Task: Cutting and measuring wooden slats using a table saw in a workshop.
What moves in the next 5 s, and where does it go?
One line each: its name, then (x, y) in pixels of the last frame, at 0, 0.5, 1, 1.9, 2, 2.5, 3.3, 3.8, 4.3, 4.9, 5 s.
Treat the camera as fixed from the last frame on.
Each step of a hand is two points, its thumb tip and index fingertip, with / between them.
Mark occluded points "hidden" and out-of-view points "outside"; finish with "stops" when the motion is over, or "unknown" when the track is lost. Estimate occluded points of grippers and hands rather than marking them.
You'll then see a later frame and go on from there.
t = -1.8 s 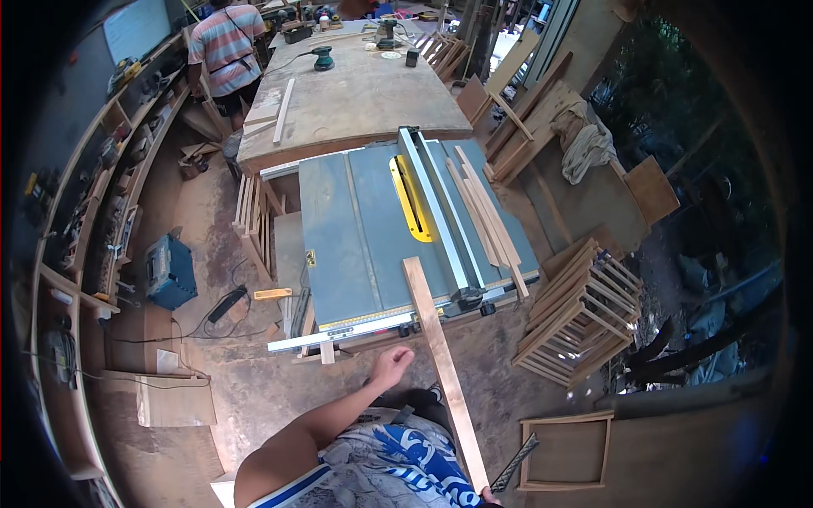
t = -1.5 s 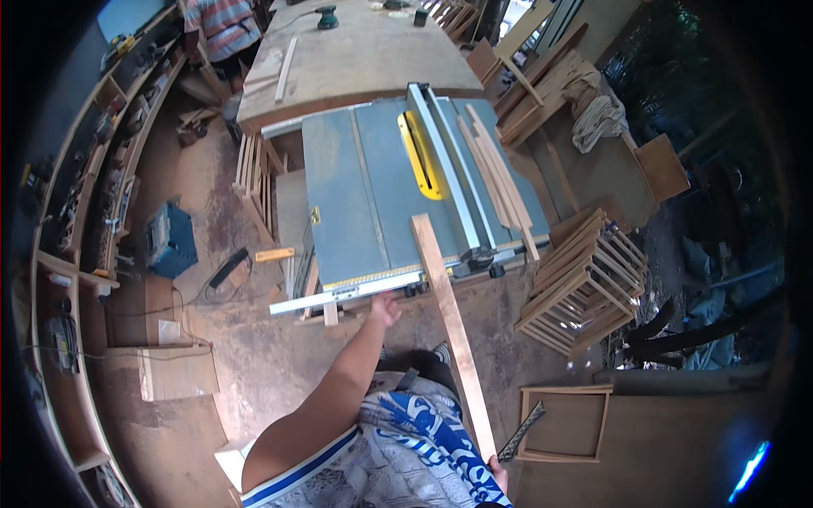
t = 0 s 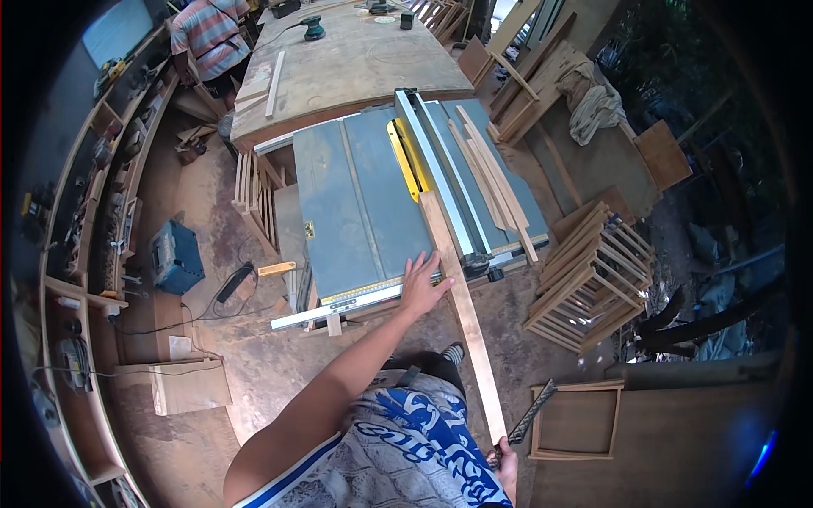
wide wooden board: (466, 315) (466, 311) (462, 297) (453, 273) (452, 270) (448, 254) (440, 226) (434, 214) (430, 199) (423, 181) (421, 179)
black lattice push stick: (531, 413) (531, 420) (531, 403) (522, 390) (520, 386) (515, 369) (503, 339) (497, 328) (490, 307) (479, 297) (477, 294)
left hand: (452, 281)/(436, 252) (452, 277)/(436, 249) (447, 262)/(431, 236) (439, 236)/(424, 215) (437, 234)/(423, 217) (437, 235)/(426, 224) (436, 229)/(428, 226) (448, 267)/(436, 255) (441, 246)/(429, 235) (446, 261)/(434, 250) (444, 256)/(433, 246)
right hand: (503, 439)/(498, 446) (507, 438)/(502, 441) (507, 427)/(502, 429) (513, 411)/(499, 404) (513, 408)/(498, 402) (510, 389)/(494, 386) (501, 358)/(483, 355) (496, 338)/(478, 337) (491, 319)/(471, 316) (483, 293)/(461, 289) (481, 289)/(460, 284)

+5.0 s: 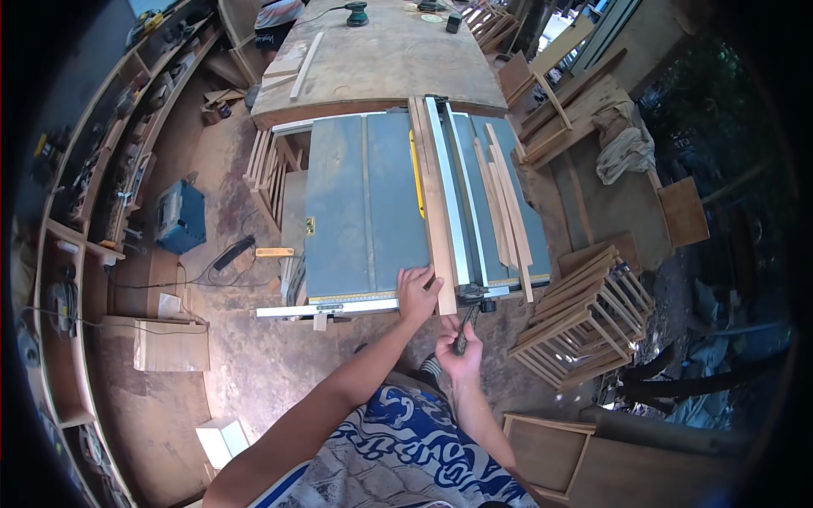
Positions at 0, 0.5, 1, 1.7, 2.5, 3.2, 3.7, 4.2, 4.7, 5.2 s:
wide wooden board: (433, 197) (431, 198) (431, 202) (427, 190) (424, 174) (416, 161) (419, 153) (416, 141) (404, 130) (402, 123)
black lattice push stick: (465, 325) (493, 391) (474, 371) (466, 338) (461, 320) (456, 294) (455, 268) (449, 247) (445, 230) (444, 217)
left hand: (441, 280)/(432, 267) (440, 274)/(432, 261) (441, 268)/(433, 255) (440, 260)/(432, 248) (439, 270)/(430, 244) (436, 253)/(431, 239) (435, 241)/(431, 231) (430, 234)/(429, 223) (434, 237)/(428, 214) (429, 304)/(435, 296)
right hand: (470, 321)/(450, 312) (478, 435)/(470, 436) (488, 440)/(495, 427) (481, 418)/(488, 382) (472, 400)/(481, 361) (473, 369)/(481, 327) (471, 349)/(477, 298) (463, 324)/(470, 277) (458, 304)/(467, 259) (458, 290)/(466, 245)

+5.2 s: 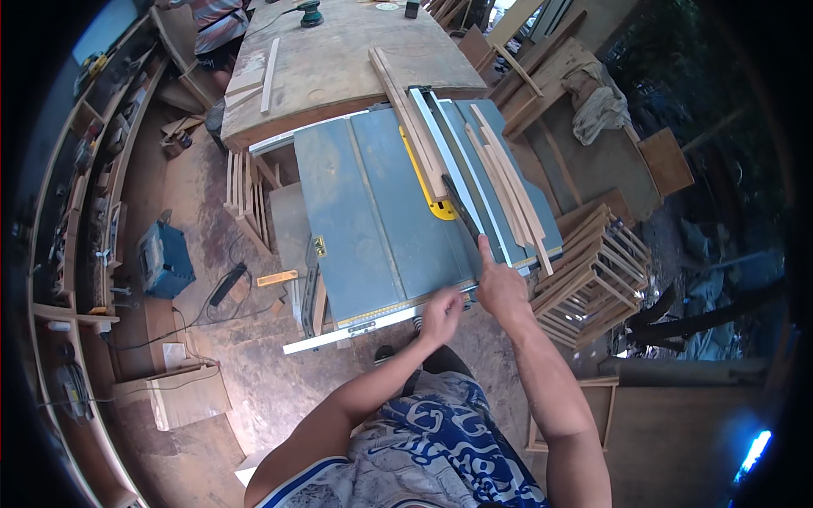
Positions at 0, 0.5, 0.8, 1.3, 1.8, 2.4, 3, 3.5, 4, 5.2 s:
wide wooden board: (408, 122) (373, 104) (387, 95) (388, 95) (388, 95) (388, 95) (388, 95) (379, 95) (348, 139) (337, 149)
long narrow wooden slat: hidden hidden hidden (385, 57) (387, 52) (387, 52) (385, 54) (389, 44) (392, 68) (405, 209)
black lattice push stick: (464, 212) (432, 184) (435, 154) (423, 107) (380, 86) (411, 44) (372, 62) (353, 71) (331, 94) (496, 209)
left hand: (460, 300)/(463, 291) (369, 312)/(379, 306) (380, 303)/(393, 295) (345, 378)/(347, 376) (384, 353)/(381, 358) (404, 188)/(380, 176) (399, 181)/(376, 173) (381, 177)/(360, 175) (345, 238)/(323, 238) (424, 274)/(402, 256)
right hand: (493, 283)/(491, 237) (467, 249)/(463, 204) (462, 205)/(458, 169) (445, 134)/(439, 110) (421, 119)/(416, 105) (428, 86)/(429, 84) (398, 89)/(405, 85) (386, 86)/(391, 78) (379, 125)/(384, 115) (511, 257)/(517, 238)

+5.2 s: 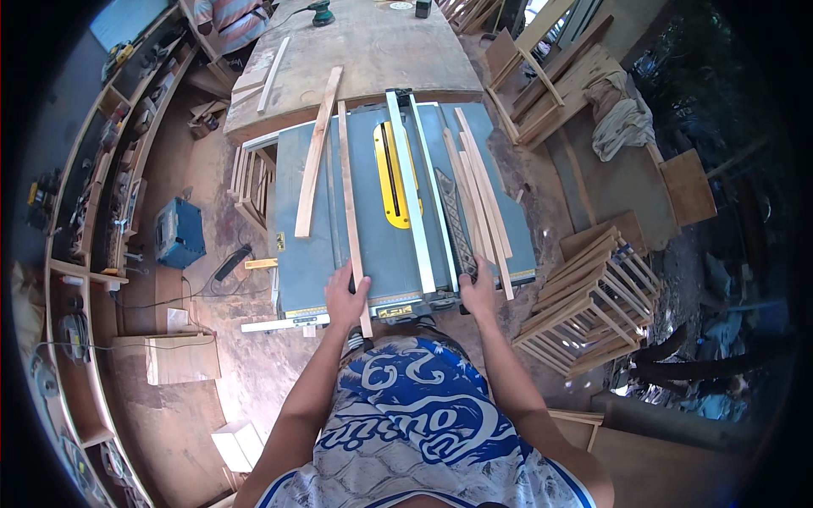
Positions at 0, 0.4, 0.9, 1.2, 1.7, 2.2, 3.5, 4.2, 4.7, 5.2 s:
black lattice push stick: (455, 222) (456, 239) stops
thin wooden slat: (486, 201) (486, 201) (488, 198) (487, 201) (489, 203) (455, 212) (378, 289) (377, 289) (381, 261) (414, 256)
left hand: (367, 281)/(350, 261) (372, 290)/(356, 269) (372, 291)/(355, 269) (373, 291)/(354, 268) (372, 291)/(353, 268) (371, 292)/(356, 276) (359, 266)/(374, 263) (358, 270)/(371, 264) (365, 278)/(355, 260) (400, 295)/(400, 269)
right hand: (465, 276)/(477, 256) (499, 275)/(508, 254) (506, 285)/(512, 265) (502, 286)/(509, 267) (502, 273)/(512, 257) (477, 302)/(472, 290) (381, 343)/(389, 340) (381, 344)/(389, 340) (394, 343)/(399, 341) (425, 346)/(420, 348)

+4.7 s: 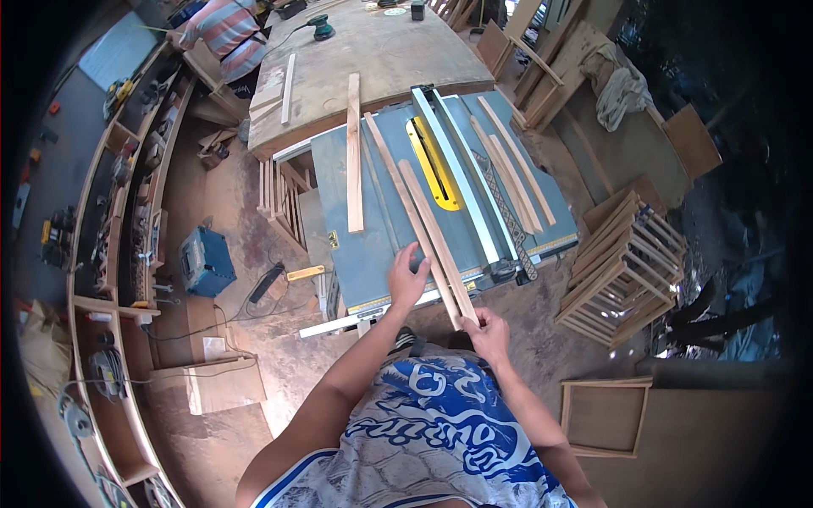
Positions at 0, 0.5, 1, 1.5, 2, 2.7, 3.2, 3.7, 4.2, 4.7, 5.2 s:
thin wooden slat: (440, 244) (467, 236) (455, 204) (448, 196) (451, 197) (449, 193) (451, 194) (450, 193) (449, 193) (447, 180) (443, 172)
left hand: (428, 260)/(416, 245) (466, 270)/(463, 245) (471, 250)/(462, 221) (462, 230)/(450, 210) (466, 238)/(451, 210) (465, 232)/(452, 206) (464, 232)/(452, 205) (463, 233)/(451, 206) (464, 230)/(450, 205) (456, 215)/(449, 200) (457, 215)/(447, 198)
right hand: (467, 318)/(471, 316) (492, 320)/(488, 323) (495, 306)/(490, 301) (547, 247)/(542, 243) (528, 290)/(518, 283) stops

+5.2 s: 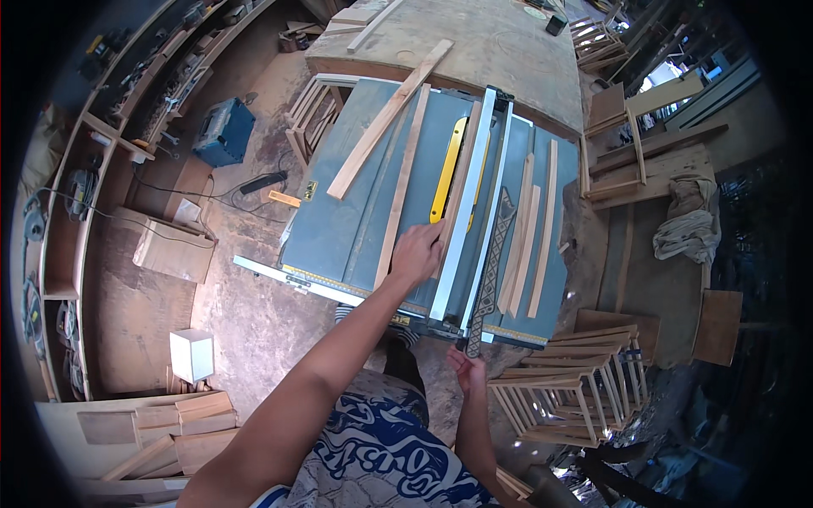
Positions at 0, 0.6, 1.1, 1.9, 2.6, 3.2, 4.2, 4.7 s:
long narrow wooden slat: (395, 210) (395, 210) (395, 210) (395, 210) (405, 219) (394, 219) (401, 317) (398, 375)
thin wooden slat: (457, 190) (464, 189) (457, 188) (434, 276) (583, 271) (541, 235) stops
left hand: (440, 243)/(442, 220) (445, 246)/(447, 223) (437, 256)/(444, 229) (396, 346)/(408, 328) (395, 268)/(388, 239) (392, 270)/(382, 232) (364, 335)/(372, 338) (363, 278)/(377, 281)
right hand: (467, 350)/(459, 341) (509, 349)/(505, 338) (516, 309)/(510, 306) (408, 382)/(404, 377) (554, 364)/(552, 361) (523, 320)/(529, 314) (374, 456)/(368, 447) (358, 492)/(359, 485)

